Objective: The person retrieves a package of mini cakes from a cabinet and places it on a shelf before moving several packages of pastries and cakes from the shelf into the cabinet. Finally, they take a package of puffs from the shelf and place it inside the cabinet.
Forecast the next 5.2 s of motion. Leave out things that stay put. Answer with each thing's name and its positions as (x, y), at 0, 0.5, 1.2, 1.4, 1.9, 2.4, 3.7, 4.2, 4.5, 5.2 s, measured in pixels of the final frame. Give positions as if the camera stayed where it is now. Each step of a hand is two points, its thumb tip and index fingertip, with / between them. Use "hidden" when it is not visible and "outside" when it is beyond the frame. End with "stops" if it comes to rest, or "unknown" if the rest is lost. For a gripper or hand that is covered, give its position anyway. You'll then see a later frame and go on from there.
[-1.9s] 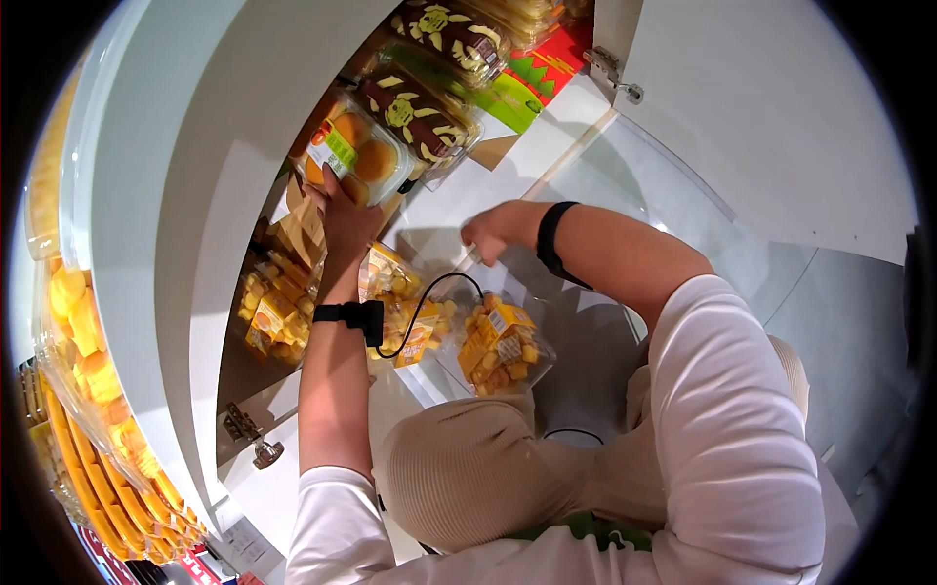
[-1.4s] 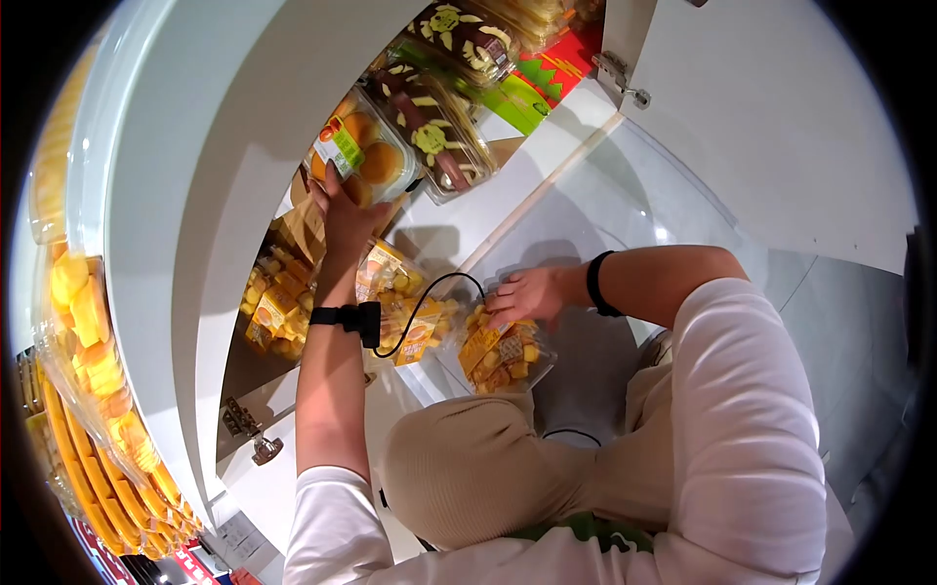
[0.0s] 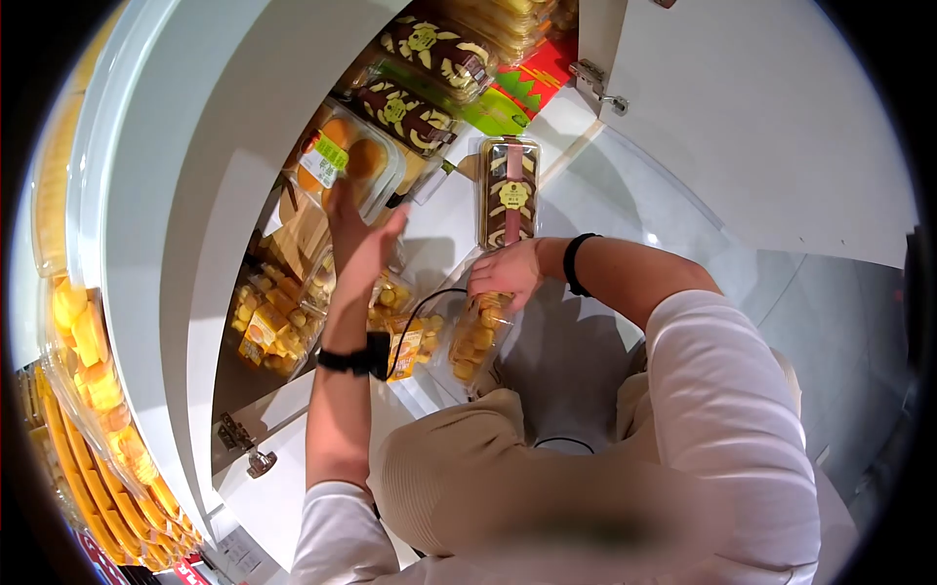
clear box of yellow mini cakes: (480, 335) (469, 321) (469, 342) (448, 366) (402, 360) (397, 364) (361, 322) (364, 319) (362, 321) (335, 296)
clear box of yellow mini cakes: (410, 342) (382, 338) (390, 344) (396, 354) hidden hidden hidden hidden hidden hidden
clear box of yellow mini cakes: (366, 290) (366, 290) (366, 290) (366, 290) (366, 290) (366, 290) (335, 277) (353, 273) (352, 273) hidden
left hand: (395, 206)/(336, 170) (426, 361)/(422, 324) (436, 376)/(426, 346) (397, 402)/(393, 368) (350, 386)/(356, 364) unknown
right hand: (508, 305)/(478, 293) (507, 299)/(484, 283) (525, 305)/(494, 285) (525, 297)/(501, 287) (509, 285)/(499, 283) (421, 331)/(423, 307) (336, 264)/(362, 250) (405, 287)/(414, 315) (402, 278)/(374, 298) (384, 273)/(355, 283)

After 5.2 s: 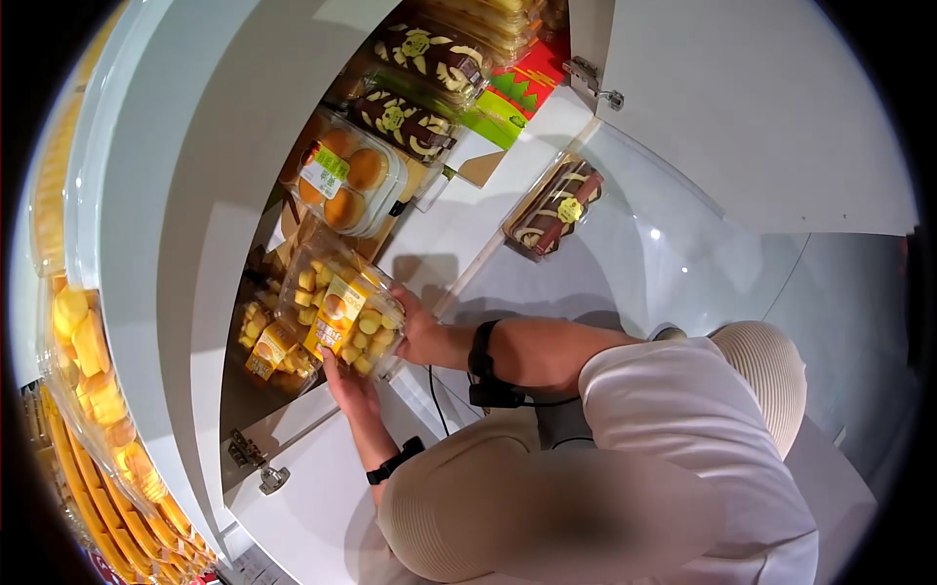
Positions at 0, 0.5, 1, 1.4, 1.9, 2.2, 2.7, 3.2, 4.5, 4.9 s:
clear box of yellow mini cakes: (343, 307) (305, 278) (300, 274) (319, 287) (324, 295) (313, 297) (286, 270) (278, 270) stops
left hand: (321, 350)/(335, 331) (314, 328)/(352, 307) (300, 322)/(330, 301) (321, 334)/(338, 301) (315, 347)/(326, 312) (305, 343)/(313, 312) (266, 316)/(286, 282) (268, 300)/(297, 275) (445, 277)/(436, 261) (528, 275)/(516, 262)
right hand: (391, 281)/(362, 292) (366, 247)/(344, 275) (351, 272)/(340, 288) (364, 266)/(355, 272) (352, 269)/(335, 268) (344, 270)/(341, 255) (327, 267)/(331, 259) (296, 267)/(310, 247) (602, 208)/(550, 172) (600, 208)/(560, 179)

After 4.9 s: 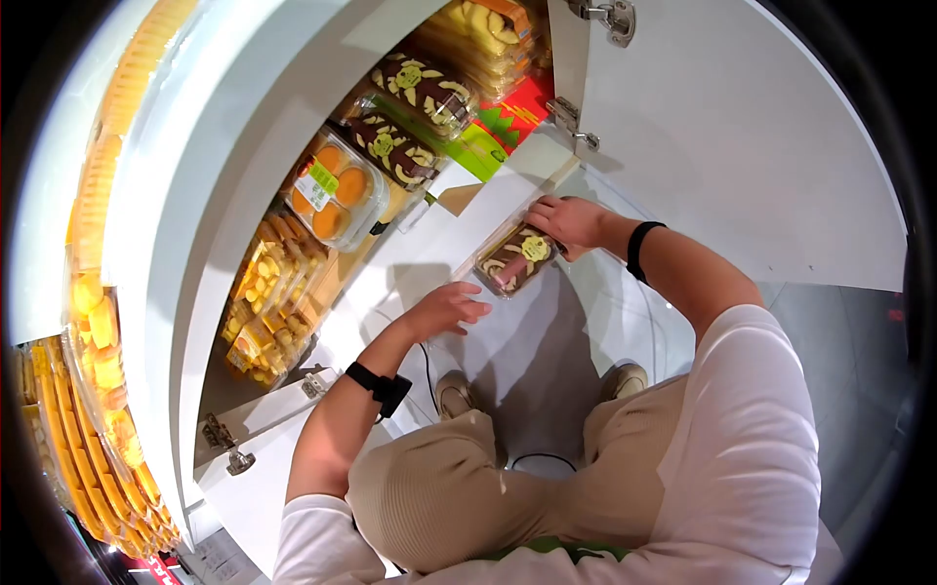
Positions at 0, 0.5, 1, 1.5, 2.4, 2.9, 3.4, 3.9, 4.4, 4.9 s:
boxed chocolate swiss roll: (520, 253) (519, 252) (418, 180) (395, 138) (368, 139) (375, 142) (375, 142) (375, 142) hidden hidden
left hand: (486, 304)/(480, 290) (497, 313)/(496, 289) (448, 198)/(448, 196) (373, 130)/(398, 126) (370, 210)/(345, 164) (393, 198)/(364, 148) (376, 255)/(351, 209) (363, 231)/(333, 186) (370, 268)/(323, 215) (203, 514)/(171, 461)
right hand: (566, 246)/(530, 216) (569, 262)/(547, 215) (445, 230)/(479, 174) (413, 154)/(412, 164) (376, 139)/(396, 164) (458, 147)/(474, 158) (484, 137)/(482, 143) (476, 190)/(478, 197) (443, 236)/(454, 236) (328, 428)/(334, 414)

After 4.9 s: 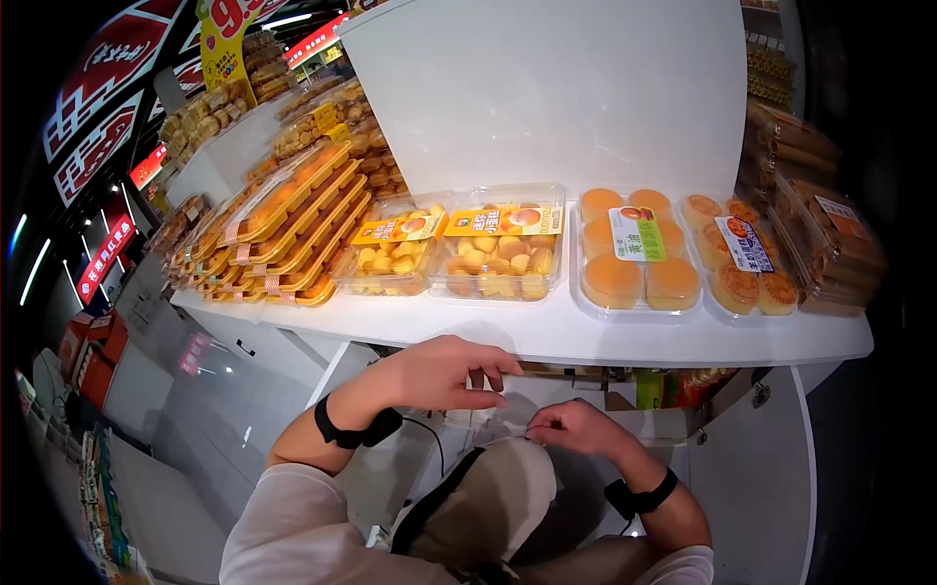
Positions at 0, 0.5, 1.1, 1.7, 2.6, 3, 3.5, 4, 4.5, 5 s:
clear box of round puffs with pink label: hidden hidden hidden (365, 131) (365, 131) (374, 135) (377, 135) (362, 109) (298, 43) (155, 110)
left hand: (494, 399)/(516, 370) (452, 449)/(458, 434) (573, 494)/(576, 484) (120, 293)/(239, 327) (168, 237)/(182, 257) (149, 249)/(160, 266) (131, 273)/(140, 296) (118, 263)/(128, 288) (101, 282)/(113, 305) (82, 218)/(106, 242)
right hand: (536, 433)/(536, 430) (652, 445)/(656, 440) (621, 555)/(622, 553) (866, 360)/(750, 560) (332, 55)/(335, 96) (373, 135)/(382, 147) (388, 130)/(390, 146) (364, 96)/(365, 110) (297, 36)/(313, 41) (192, 26)/(202, 59)

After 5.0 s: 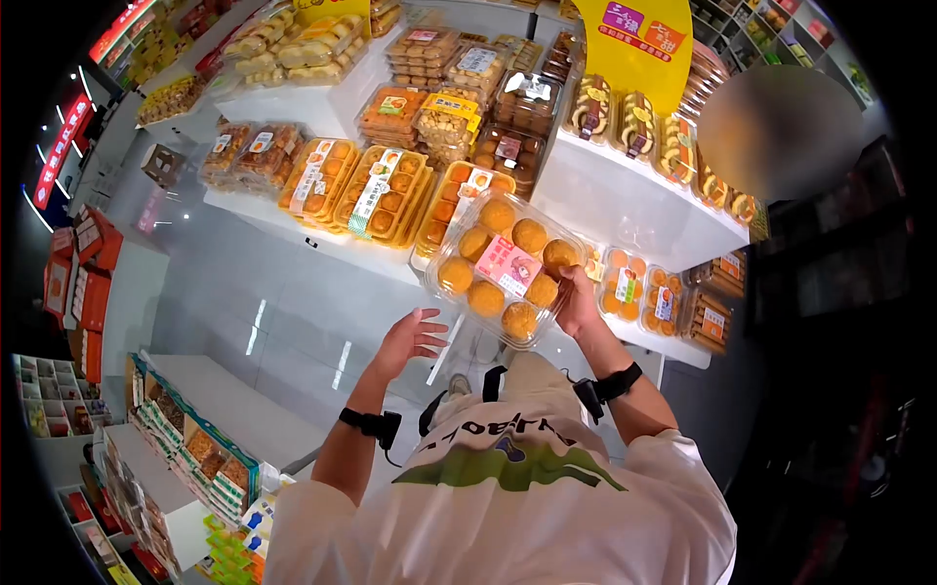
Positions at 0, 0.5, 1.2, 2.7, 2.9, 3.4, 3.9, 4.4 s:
clear box of round puffs with pink label: (508, 266) (544, 378) (619, 414) (611, 277) (615, 260) (622, 242) (629, 246) (626, 237)
left hand: (418, 309)/(436, 312) (507, 377)/(511, 372) (611, 402)/(600, 407) (608, 267)/(612, 267) (612, 247)/(614, 245) (614, 236)/(614, 235) (620, 237)/(620, 238) (614, 232)/(615, 233)
right hand: (565, 264)/(549, 257) (595, 364)/(576, 359) (632, 430)/(618, 425) (604, 377)/(601, 371) (599, 380)/(596, 375) stops

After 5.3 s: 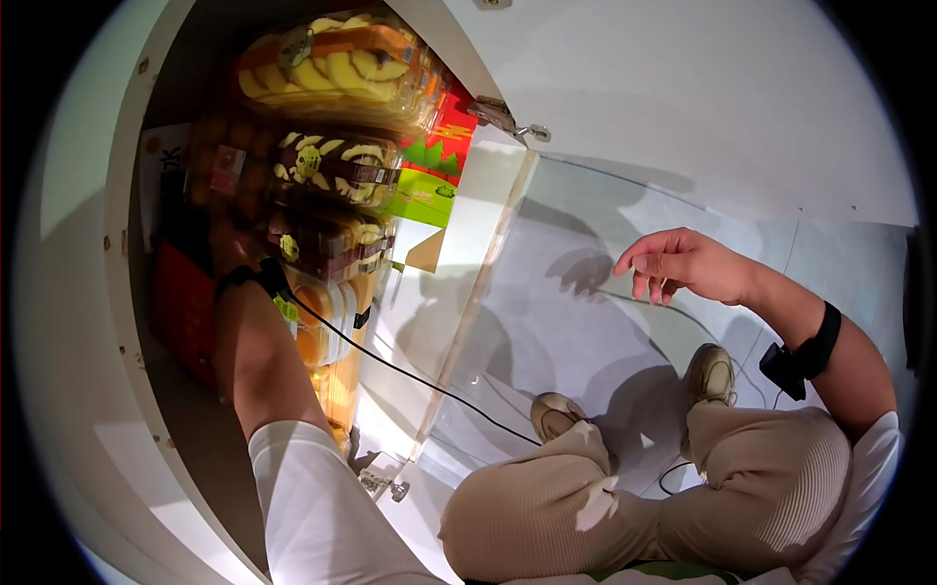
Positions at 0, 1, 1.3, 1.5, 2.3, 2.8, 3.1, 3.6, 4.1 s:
clear box of round puffs with pink label: (228, 168) (230, 180) (224, 190) (224, 190) hidden hidden hidden hidden hidden
left hand: (218, 192)/(236, 184) (221, 180)/(227, 167) (243, 191)/(239, 181) (355, 242)/(333, 207) (429, 554)/(422, 518) outside unknown
right hand: (642, 261)/(623, 275) (641, 258)/(629, 273) (644, 258)/(631, 271) (650, 272)/(644, 281) (845, 381)/(856, 386) unknown

